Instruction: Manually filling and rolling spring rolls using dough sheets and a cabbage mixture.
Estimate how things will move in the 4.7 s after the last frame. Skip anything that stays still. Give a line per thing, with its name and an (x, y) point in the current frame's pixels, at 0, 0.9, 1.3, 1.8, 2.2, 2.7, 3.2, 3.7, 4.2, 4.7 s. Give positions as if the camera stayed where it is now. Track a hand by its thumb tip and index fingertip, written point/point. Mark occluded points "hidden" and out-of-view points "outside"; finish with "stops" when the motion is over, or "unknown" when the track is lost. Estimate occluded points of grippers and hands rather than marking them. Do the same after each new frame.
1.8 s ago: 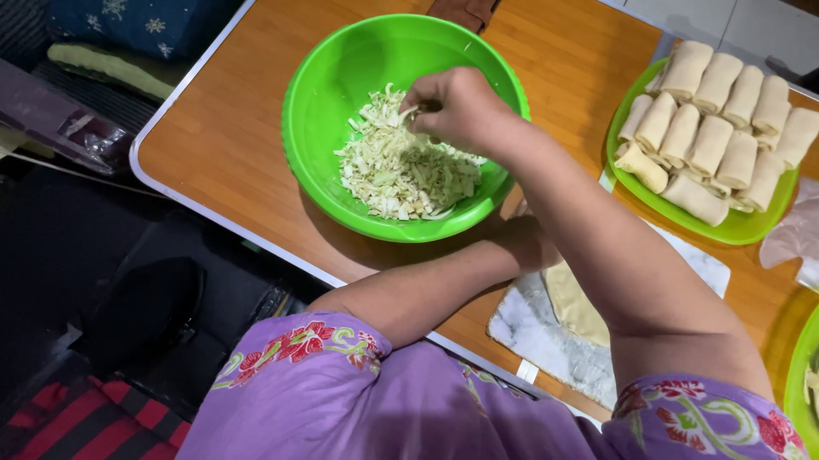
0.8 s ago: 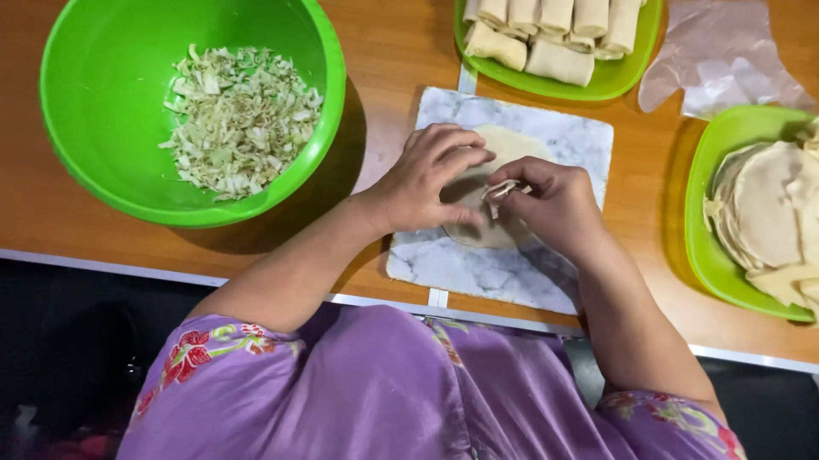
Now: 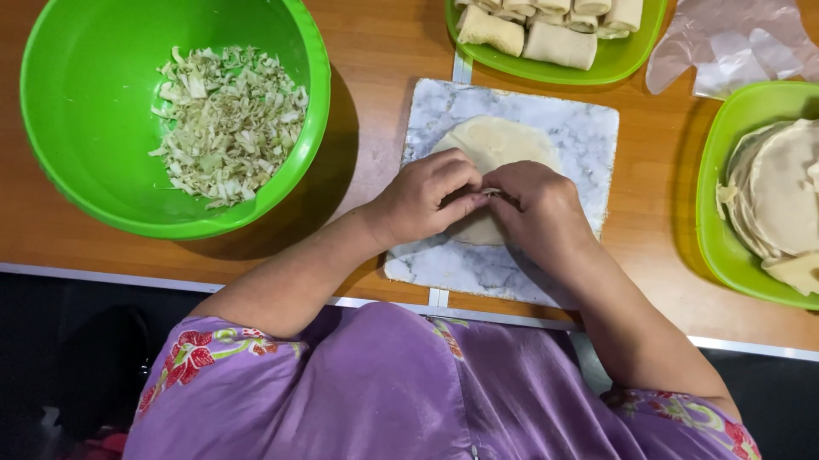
pinch of shredded cabbage filling: (491, 193) (489, 203) (490, 203) (487, 204) (488, 201) (488, 202) (479, 203) stops
left hand: (483, 202)/(471, 190) (473, 208)/(476, 190) (475, 211)/(475, 190) (472, 203)/(482, 171) (467, 195)/(484, 171) (468, 198)/(484, 173) (470, 199)/(488, 178) (452, 194)/(483, 178) (457, 201)/(467, 178) (454, 211)/(484, 174)
right hand: (490, 201)/(487, 184) (502, 193)/(495, 176) (506, 195)/(499, 178) (500, 197)/(493, 177) (524, 185)/(520, 168) (514, 189)/(509, 174) (480, 154)/(476, 140) (240, 89)/(196, 78) (515, 156)/(512, 141) (520, 214)/(513, 194)

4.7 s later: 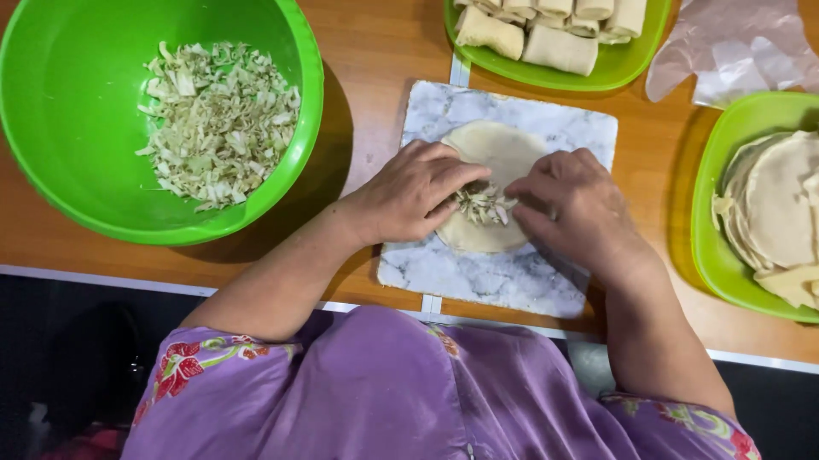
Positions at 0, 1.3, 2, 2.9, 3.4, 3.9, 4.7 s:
left hand: (454, 207)/(485, 169) (481, 232)/(498, 187) (466, 224)/(483, 182) (469, 228)/(490, 180) (469, 230)/(492, 208) (478, 246)/(485, 212) (484, 207)/(490, 177)
right hand: (521, 210)/(514, 191) (498, 226)/(502, 186) (518, 219)/(520, 204) (502, 247)/(505, 209) (494, 250)/(499, 246) (506, 206)/(506, 197) (504, 204)/(501, 193)

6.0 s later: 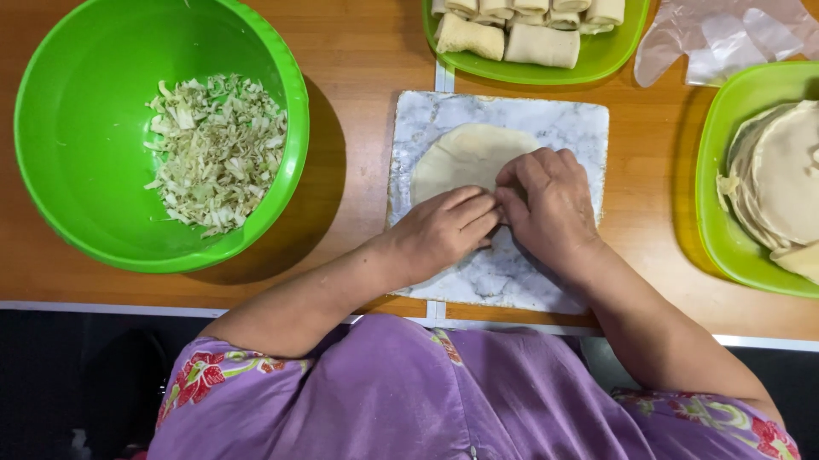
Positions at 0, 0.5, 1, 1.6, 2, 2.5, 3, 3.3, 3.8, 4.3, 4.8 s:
round pale dough sheet: (477, 176) (475, 175) (475, 174) (477, 172) (476, 173) (473, 173) (468, 171) (467, 170) (466, 167) (464, 166) (460, 170)
left hand: (488, 245)/(502, 215) (491, 260)/(510, 213) (497, 262)/(516, 216) (496, 263)/(513, 213) (494, 259)/(510, 217) (491, 252)/(512, 182) (477, 236)/(498, 161) (475, 229)/(497, 164) (479, 223)/(501, 188) (480, 220)/(490, 196) (488, 258)/(492, 215)
right hand: (505, 189)/(508, 178) (531, 230)/(530, 214) (532, 223)/(532, 210) (529, 218)/(532, 209) (523, 216)/(530, 213) (526, 231)/(519, 215) (503, 231)/(497, 214) (503, 233)/(497, 218) (502, 238)/(491, 219) (496, 218)/(505, 203) (493, 215)/(515, 187)

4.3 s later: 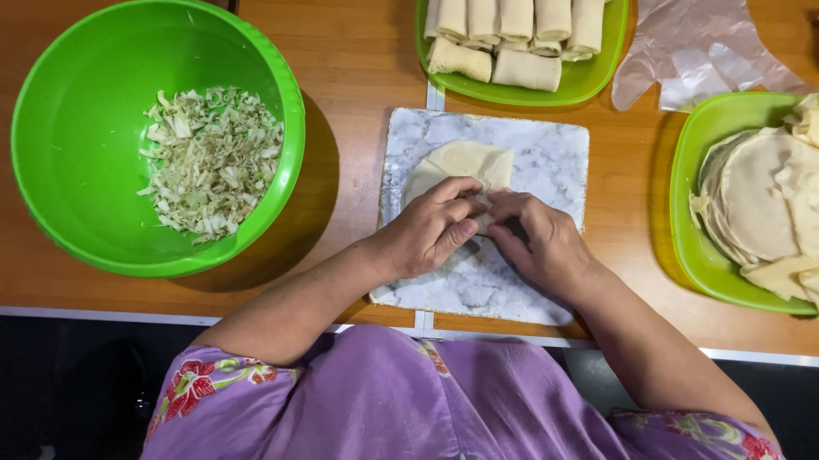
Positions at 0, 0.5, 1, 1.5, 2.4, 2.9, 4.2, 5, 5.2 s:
round pale dough sheet: (462, 179) (458, 182) (455, 184) (451, 184) (455, 180) (464, 177) (480, 178) stops
left hand: (477, 229)/(486, 208) (484, 266)/(489, 225) (481, 269)/(489, 228) (481, 271)/(485, 228) (458, 213)/(463, 195) (410, 213)/(404, 183) (442, 205)/(443, 198) (453, 204)/(455, 196) (449, 209)/(451, 199)
right hand: (492, 229)/(501, 214) (490, 226)/(510, 199) (514, 172)/(522, 154) (492, 153)/(499, 141) (478, 213)/(479, 189) (455, 236)/(449, 198) (458, 232)/(456, 208) (475, 227)/(470, 189) (470, 226)/(464, 195)

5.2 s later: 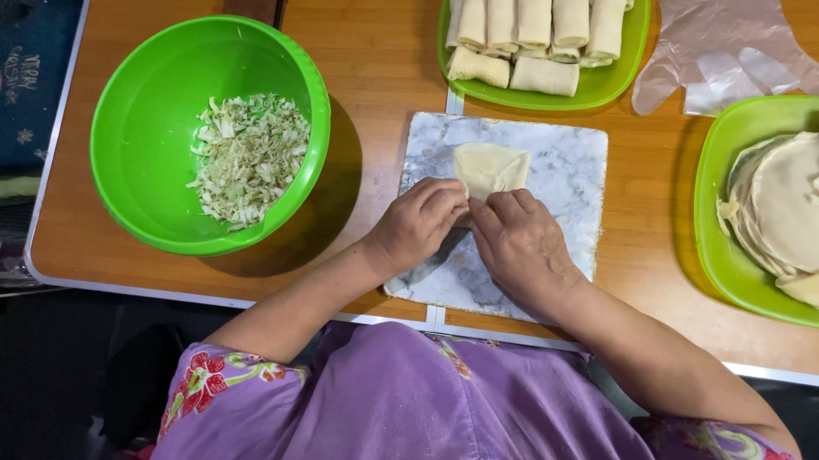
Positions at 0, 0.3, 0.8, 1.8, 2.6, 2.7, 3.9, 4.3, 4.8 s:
left hand: (460, 211)/(460, 201) (449, 211)/(446, 203) (457, 213)/(457, 204) (472, 223)/(479, 214) (476, 231)/(478, 221) (477, 230)/(478, 218) (467, 252)/(464, 224) (471, 236)/(467, 217) (470, 232)/(472, 211)
right hand: (479, 228)/(473, 197) (479, 225)/(475, 174) (482, 223)/(477, 205) (500, 217)/(494, 172) (498, 219)/(489, 178) (499, 220)/(488, 178) (497, 224)/(492, 211) (488, 251)/(488, 207) (493, 232)/(490, 199)

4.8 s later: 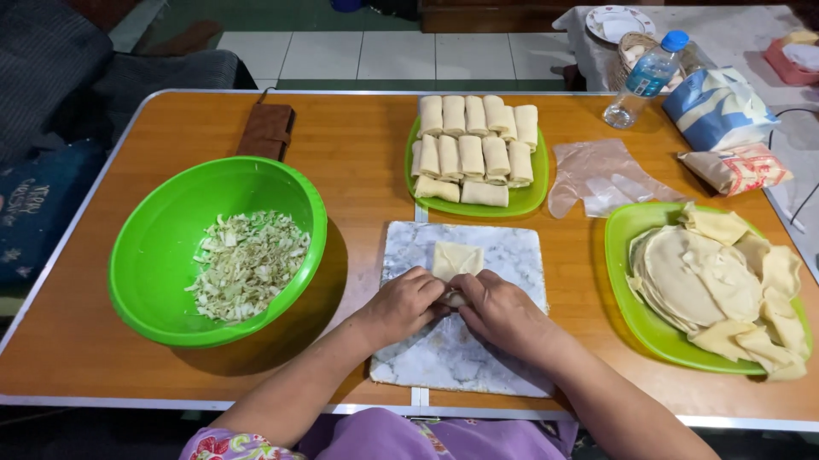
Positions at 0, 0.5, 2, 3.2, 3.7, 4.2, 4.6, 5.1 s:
left hand: (442, 316)/(442, 296) (445, 304)/(445, 291) (439, 315)/(440, 301) (433, 309)/(439, 287) (434, 285)/(431, 271) (433, 281)/(435, 271) (434, 276)/(434, 261) (426, 280)/(429, 269)
right hand: (461, 311)/(456, 283) (461, 310)/(455, 282) (465, 316)/(460, 298) (463, 307)/(469, 276) (462, 292)/(471, 271) (464, 281)/(467, 271) stops

